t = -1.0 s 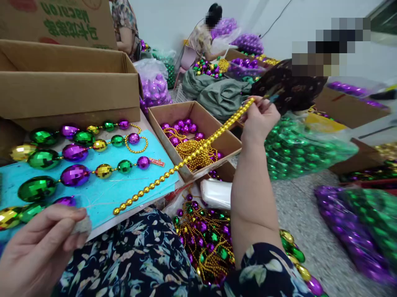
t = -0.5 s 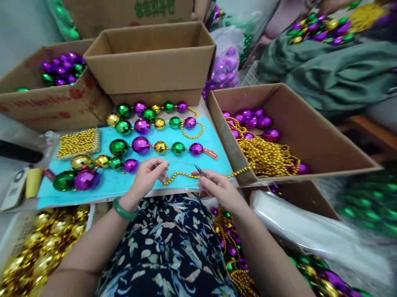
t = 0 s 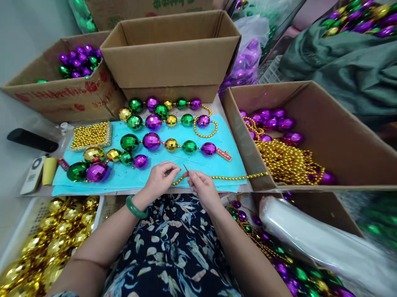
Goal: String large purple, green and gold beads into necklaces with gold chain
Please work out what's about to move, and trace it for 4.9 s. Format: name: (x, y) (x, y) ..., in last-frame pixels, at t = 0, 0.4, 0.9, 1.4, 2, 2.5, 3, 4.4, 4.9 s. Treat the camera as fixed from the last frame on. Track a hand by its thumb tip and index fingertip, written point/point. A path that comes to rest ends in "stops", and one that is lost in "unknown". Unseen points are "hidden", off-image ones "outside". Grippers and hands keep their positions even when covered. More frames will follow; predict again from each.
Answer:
thin gold bead chain: (216, 177) (212, 176) (205, 175) (210, 176) (216, 175) (217, 175) (218, 175) (211, 175) (212, 175)
small pink thread snips: (188, 172) (206, 170) (233, 167) (226, 170) (219, 172) stops
left hand: (179, 169)/(181, 174) (171, 173)/(172, 178) (165, 175)/(167, 179) (163, 167)/(164, 168) (174, 169)/(177, 170) (180, 162)/(182, 165) (178, 159)/(177, 162) (174, 163)/(174, 165) (174, 164)/(176, 166)
right hand: (189, 170)/(183, 177) (196, 167)/(198, 169) (214, 168)/(214, 168) unknown

